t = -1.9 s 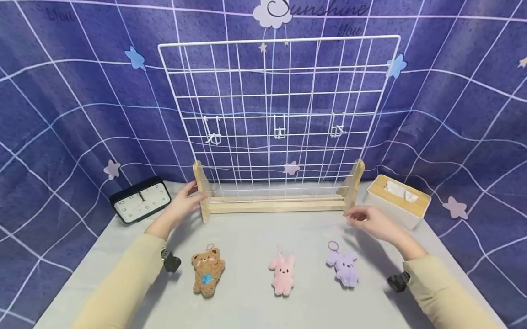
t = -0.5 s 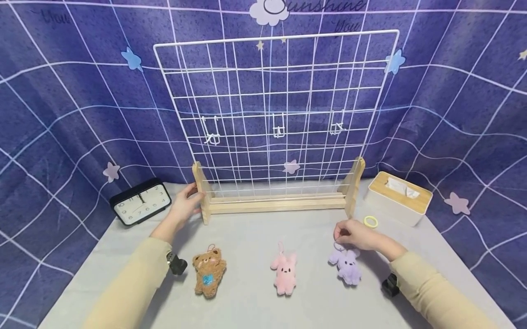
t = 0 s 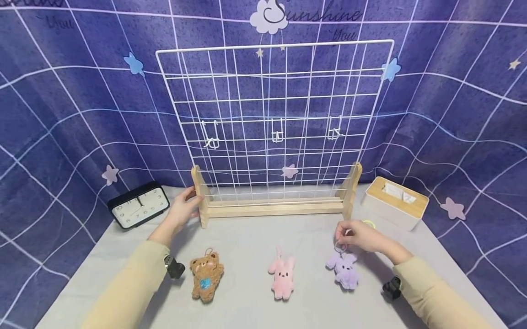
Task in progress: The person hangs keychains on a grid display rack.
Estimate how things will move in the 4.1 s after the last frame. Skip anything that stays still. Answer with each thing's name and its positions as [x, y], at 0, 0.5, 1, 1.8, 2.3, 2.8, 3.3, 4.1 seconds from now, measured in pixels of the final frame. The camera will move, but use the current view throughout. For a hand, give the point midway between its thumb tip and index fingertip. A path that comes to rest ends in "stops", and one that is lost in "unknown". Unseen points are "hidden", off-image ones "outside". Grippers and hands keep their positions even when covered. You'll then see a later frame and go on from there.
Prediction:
purple plush bunny keychain: [345, 271] [342, 258] [335, 219] [336, 186] [336, 170] [333, 165] [331, 162] [331, 161]
right hand: [333, 241] [336, 226] [336, 199] [340, 153] [342, 135] stops

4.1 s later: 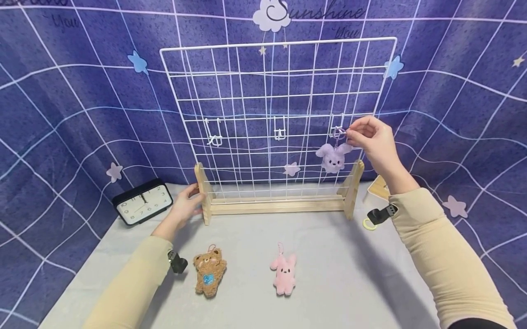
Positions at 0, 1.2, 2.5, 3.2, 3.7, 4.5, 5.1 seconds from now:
pink plush bunny keychain: [284, 275] [284, 275] [284, 273] [285, 273] [285, 273] [286, 270] [281, 248]
right hand: [342, 131] [308, 191] [276, 242] [275, 241] [276, 239] [274, 230] [270, 215]

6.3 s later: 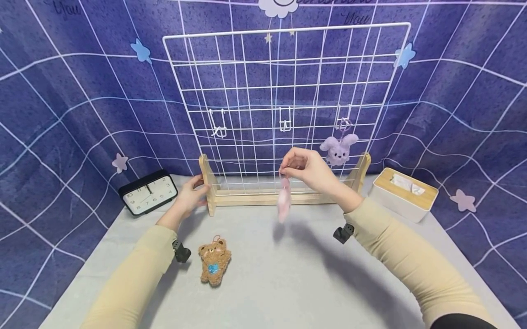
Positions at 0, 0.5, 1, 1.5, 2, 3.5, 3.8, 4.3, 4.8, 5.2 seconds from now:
pink plush bunny keychain: [283, 203] [282, 187] [281, 171] [284, 160] [287, 158] [282, 158] stops
right hand: [277, 170] [276, 155] [276, 137] [279, 124] [283, 122] [284, 125] [288, 131] [281, 151] [261, 179] [241, 197]

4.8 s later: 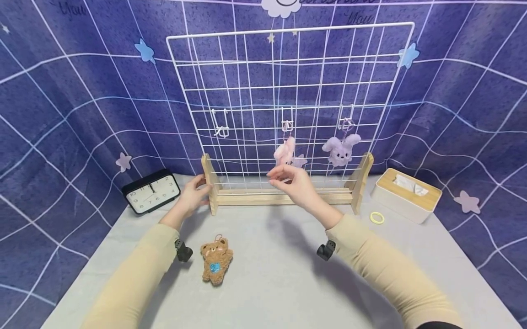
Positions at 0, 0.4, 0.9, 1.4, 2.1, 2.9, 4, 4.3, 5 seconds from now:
brown plush bear keychain: [216, 261] [216, 261] [216, 261] [216, 261] [217, 260] [217, 260] [217, 261] [222, 261] [224, 248]
right hand: [263, 179] [243, 197] [226, 213] [214, 227] [212, 233] [213, 236] [208, 228] [208, 222] [208, 213]

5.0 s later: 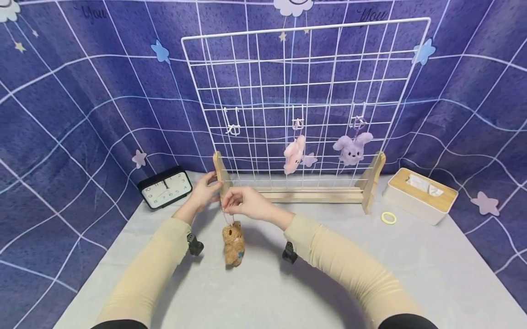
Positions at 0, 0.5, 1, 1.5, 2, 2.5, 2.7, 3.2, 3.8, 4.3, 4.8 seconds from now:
brown plush bear keychain: [234, 244] [235, 229] [236, 217] [233, 196] [230, 180] [230, 168] [230, 165] [235, 162] [236, 158] stops
right hand: [219, 210] [221, 201] [222, 189] [219, 165] [219, 146] [217, 132] [219, 127] [226, 128] [228, 127] [231, 127] [236, 138]

